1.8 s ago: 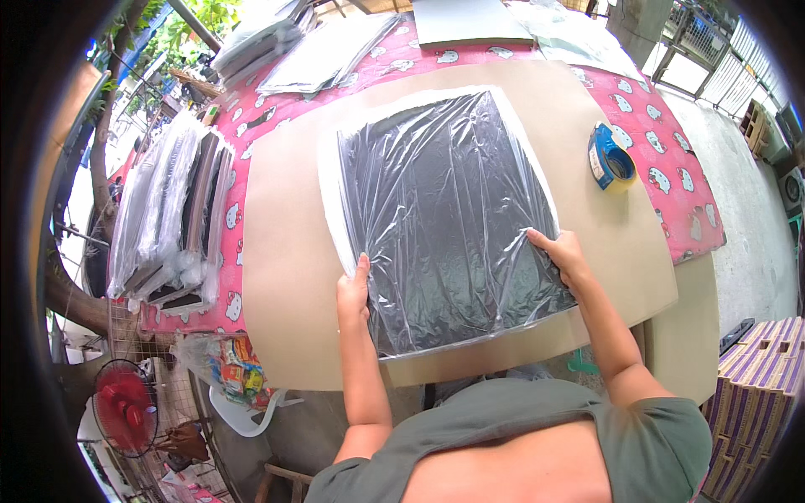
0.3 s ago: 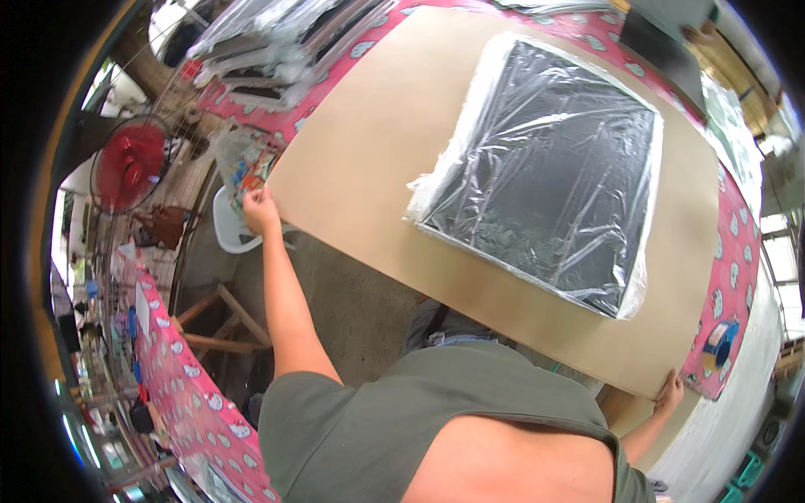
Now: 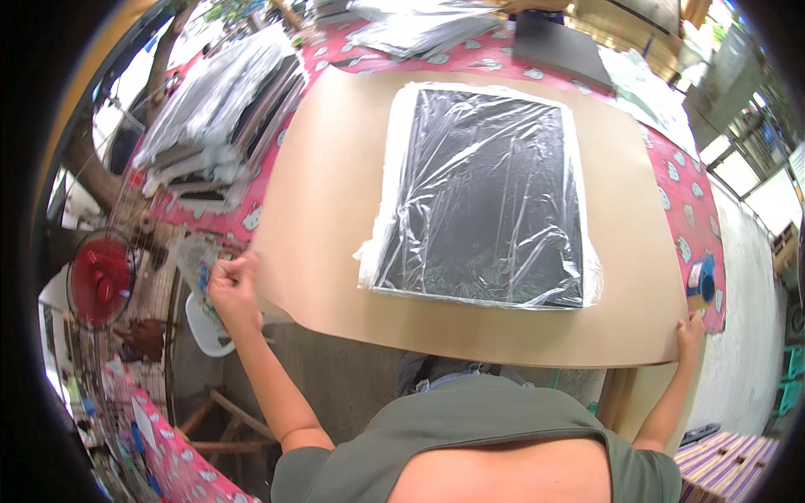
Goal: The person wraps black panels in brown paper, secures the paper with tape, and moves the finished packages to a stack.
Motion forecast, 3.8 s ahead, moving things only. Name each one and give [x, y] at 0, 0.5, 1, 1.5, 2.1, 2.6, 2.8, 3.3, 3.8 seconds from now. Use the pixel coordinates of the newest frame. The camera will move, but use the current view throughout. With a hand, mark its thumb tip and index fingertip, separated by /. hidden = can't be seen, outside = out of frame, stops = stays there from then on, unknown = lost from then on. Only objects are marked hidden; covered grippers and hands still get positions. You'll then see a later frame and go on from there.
brown wrapping paper sheet: [465, 226] [489, 208] [470, 200] [494, 204] [502, 172] [479, 173] [480, 176] [483, 184] [519, 217]
left hand: [252, 261]/[248, 270] [512, 349]/[514, 339] [366, 149]/[360, 142] [404, 152]/[397, 151] [470, 198]/[464, 193] [484, 218]/[483, 189] [493, 211]/[491, 188] [486, 199]/[487, 189] [408, 141]/[393, 146]
right hand: [683, 322]/[689, 320] [535, 318]/[538, 312] [588, 177]/[586, 185] [564, 137]/[560, 137] [482, 217]/[503, 171] [497, 200]/[508, 209] [499, 203]/[511, 208] [496, 201]/[502, 208] [507, 216]/[515, 221]

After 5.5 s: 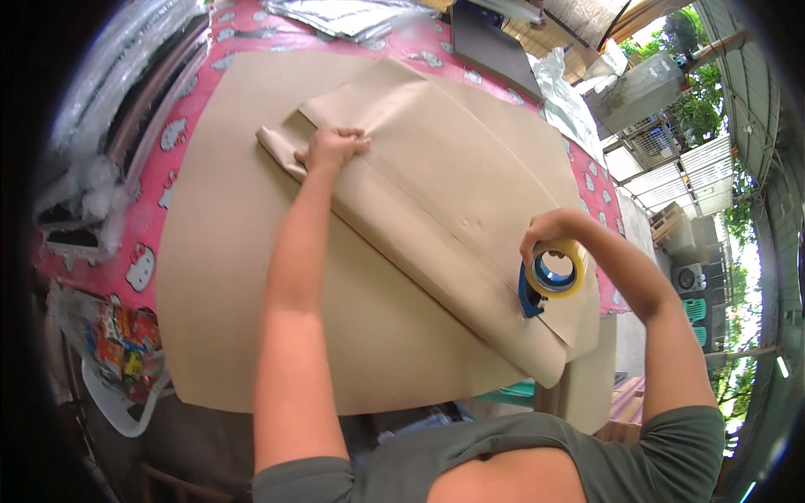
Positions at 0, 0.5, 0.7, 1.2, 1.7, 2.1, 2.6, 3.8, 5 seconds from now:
brown wrapping paper sheet: [434, 207] [463, 212] [461, 218] [515, 242] [489, 231] [453, 219] [447, 217] [433, 215] [464, 261]
blue tape dispenser: [551, 274] [635, 333] [630, 261] [613, 258] stops
left hand: [378, 142]/[367, 134] [361, 143]/[338, 127] [356, 148]/[338, 117] [486, 300]/[472, 271] [382, 270]/[365, 259] [338, 237]/[322, 233] [338, 238]/[323, 236] [315, 133]/[299, 145] [515, 408]/[513, 394]
right hand: [546, 272]/[544, 271] [627, 322]/[630, 314] [617, 276]/[633, 252] [575, 228]/[586, 215] [516, 214]/[514, 221] [676, 108]/[689, 95] [730, 120]/[734, 118] [485, 140]/[482, 139] [541, 309]/[545, 294]

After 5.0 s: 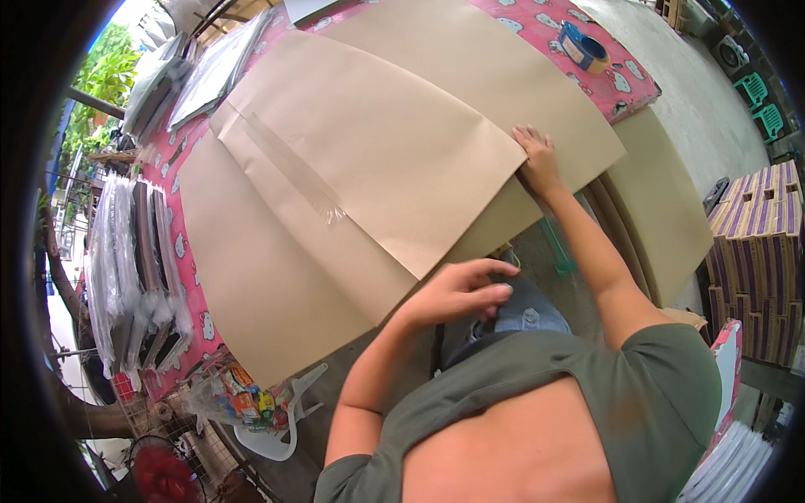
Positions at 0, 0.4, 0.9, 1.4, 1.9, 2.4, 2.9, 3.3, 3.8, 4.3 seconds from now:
brown wrapping paper sheet: [365, 163] [366, 160] [367, 144] [351, 166] [340, 158] [354, 160] [345, 164] [354, 171] [361, 179] [374, 186]
left hand: [488, 277]/[493, 259] [466, 238]/[451, 237] [488, 241]/[461, 200] [331, 240]/[323, 195] [352, 276]/[342, 242] [358, 260]/[302, 260] [332, 262]/[346, 269] [429, 286]/[439, 286] [367, 223]/[337, 210] [394, 216]/[355, 175]
right hand: [514, 146]/[513, 129] [515, 149]/[512, 129] [467, 166]/[470, 134] [374, 321]/[369, 281] [481, 200]/[481, 190] [481, 166]/[476, 127] [464, 110]/[472, 124] [491, 144]/[502, 157] [427, 172]/[393, 138] [395, 214]/[354, 181]

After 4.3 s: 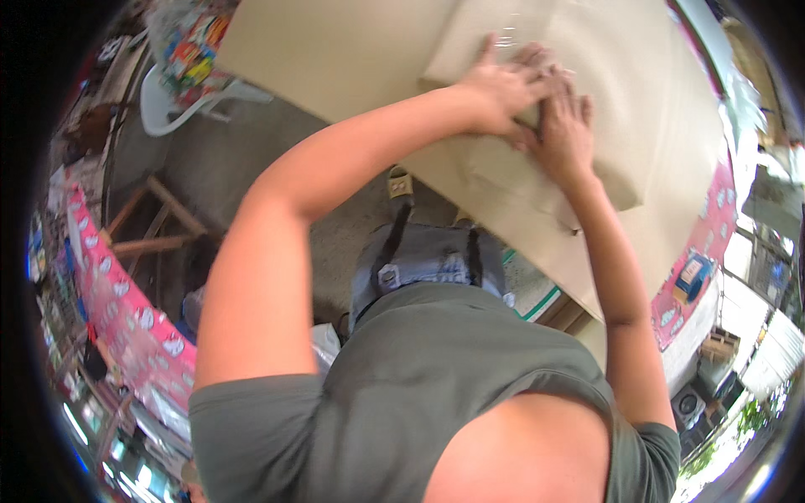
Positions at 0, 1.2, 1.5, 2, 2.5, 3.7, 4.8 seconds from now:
brown wrapping paper sheet: [553, 101] [586, 64] [576, 58] [575, 60] [571, 66] [584, 75] [546, 9]
blue tape dispenser: [692, 278] [692, 278] [692, 278] [692, 278] [709, 245] [671, 140] [698, 255]
left hand: [518, 128]/[563, 76] [498, 104]/[505, 74] [497, 92]/[480, 81] [483, 77]/[403, 42] [480, 79]/[402, 44] [546, 79]/[526, 25] [570, 206]/[566, 185]
right hand: [520, 128]/[551, 75] [610, 162]/[619, 159] [616, 142]/[629, 150] [688, 229]/[713, 245] [713, 257]/[730, 234] [658, 127]/[649, 118] outside

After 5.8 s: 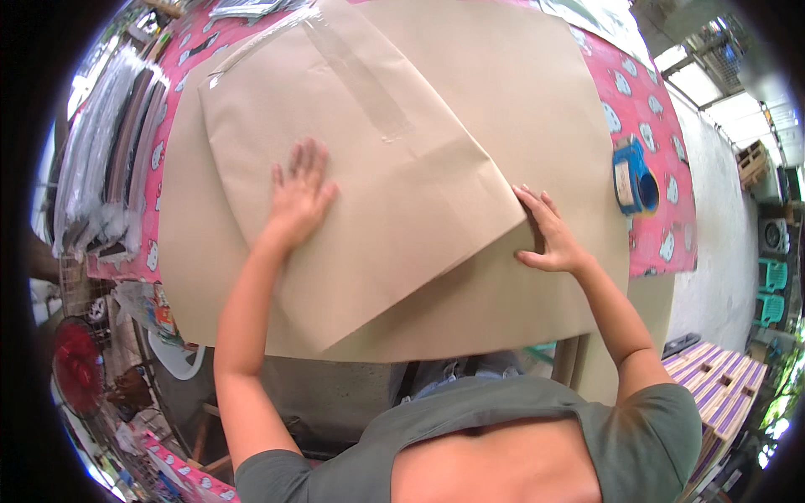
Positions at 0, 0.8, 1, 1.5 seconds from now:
brown wrapping paper sheet: [352, 163] [316, 170] [311, 183] [318, 172]
left hand: [325, 180]/[316, 143] [376, 278]/[383, 245] [366, 286]/[375, 250] [367, 297]/[400, 281]
right hand: [516, 232]/[516, 177] [444, 192]/[449, 164] [387, 225]/[391, 198] [488, 146]/[496, 126]

